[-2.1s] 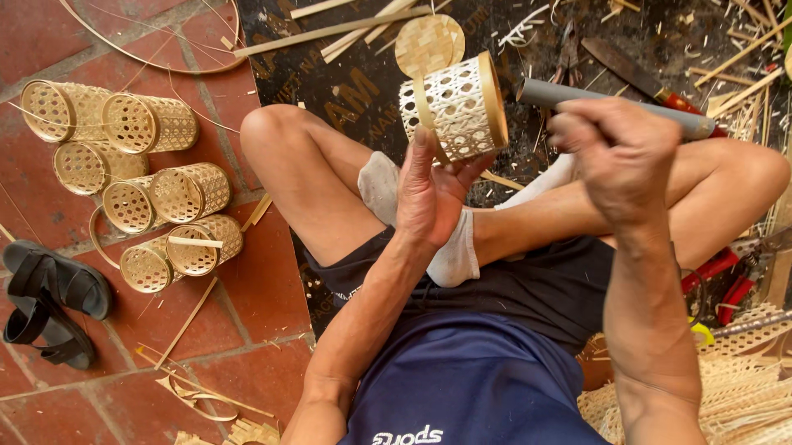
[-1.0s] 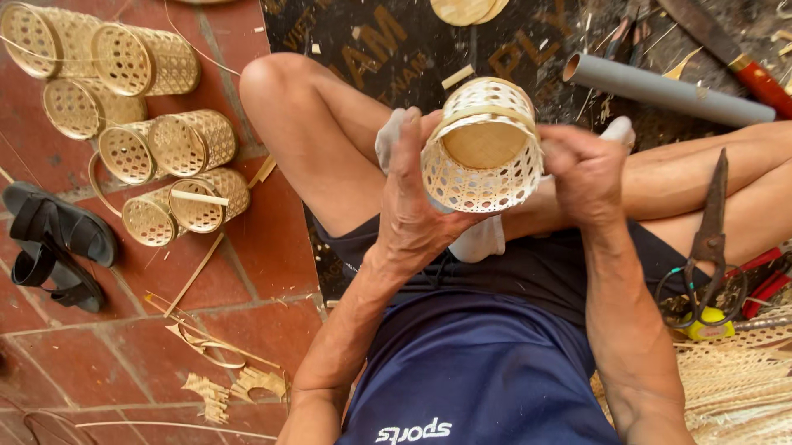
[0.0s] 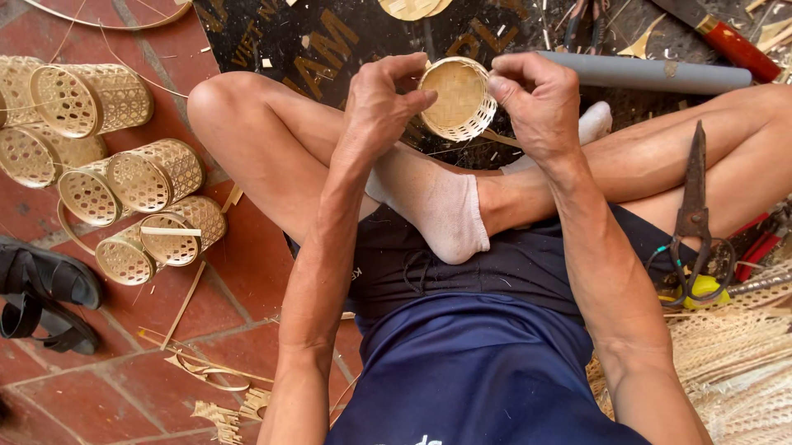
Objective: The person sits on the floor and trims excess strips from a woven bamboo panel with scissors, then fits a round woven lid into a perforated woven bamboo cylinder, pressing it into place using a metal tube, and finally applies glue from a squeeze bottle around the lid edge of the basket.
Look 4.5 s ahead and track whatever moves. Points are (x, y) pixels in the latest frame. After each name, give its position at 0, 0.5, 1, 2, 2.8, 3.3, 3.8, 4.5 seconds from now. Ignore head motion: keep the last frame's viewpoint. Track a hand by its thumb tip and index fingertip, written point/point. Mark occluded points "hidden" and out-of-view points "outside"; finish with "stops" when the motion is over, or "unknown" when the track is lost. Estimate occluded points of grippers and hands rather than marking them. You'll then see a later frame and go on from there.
perforated woven bamboo basket: (457, 99) (469, 88) (504, 65) (508, 67) (510, 76) (508, 91) (491, 85) (495, 52)
grey tube: (643, 74) (646, 73) (707, 14) stops
left hand: (434, 96)/(424, 60) (441, 80)/(427, 48) (470, 67)/(458, 36) (479, 27)/(499, 2) (506, 61)/(503, 38) (499, 85)/(501, 58) (468, 78)/(461, 56) (475, 17)/(455, 32)
right hand: (494, 79)/(497, 66) (581, 78)/(595, 35) outside (528, 39)/(524, 19) (553, 63)/(550, 49) (533, 95)/(534, 74) (508, 128)/(556, 65) (516, 46)/(520, 28)

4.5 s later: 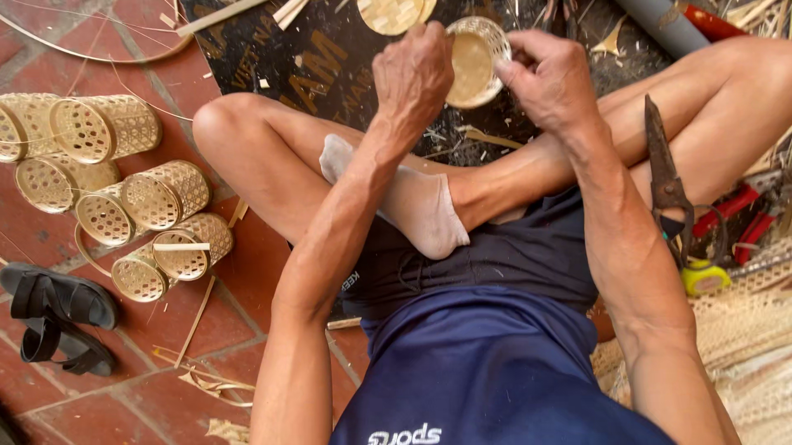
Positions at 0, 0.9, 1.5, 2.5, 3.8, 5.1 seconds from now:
perforated woven bamboo basket: (474, 62) (487, 81) (475, 83) (460, 83) (460, 100) (494, 157)
glue squeeze bottle with red nozzle: hidden hidden hidden hidden outside (529, 206)
left hand: (453, 32)/(437, 47) (451, 57)/(450, 69) (452, 85)/(439, 68) (429, 78)/(427, 68) (371, 96)/(476, 50) (375, 189)/(443, 76)
right hand: (493, 55)/(495, 39) (524, 46)/(531, 59) (502, 57)/(508, 56) (498, 78)/(509, 66) outside (560, 247)/(524, 206)

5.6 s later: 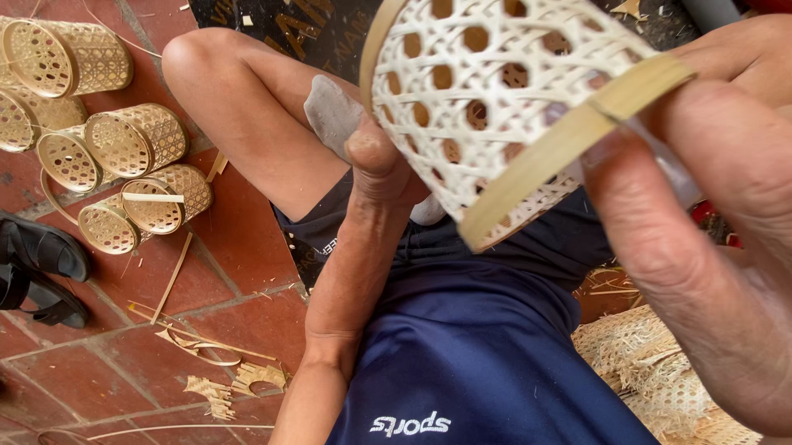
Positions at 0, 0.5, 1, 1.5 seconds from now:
perforated woven bamboo basket: (514, 105) (561, 128) (517, 150) (518, 157)
glue squeeze bottle with red nozzle: (643, 155) (647, 129) (638, 126) (624, 126)
left hand: (371, 158)/(444, 54) (403, 178)/(454, 11) (406, 171)/(471, 78) (397, 191)/(495, 114)
right hand: (610, 167)/(589, 87) (624, 183)/(607, 110) (622, 152)/(616, 124) (634, 159)/(665, 186)

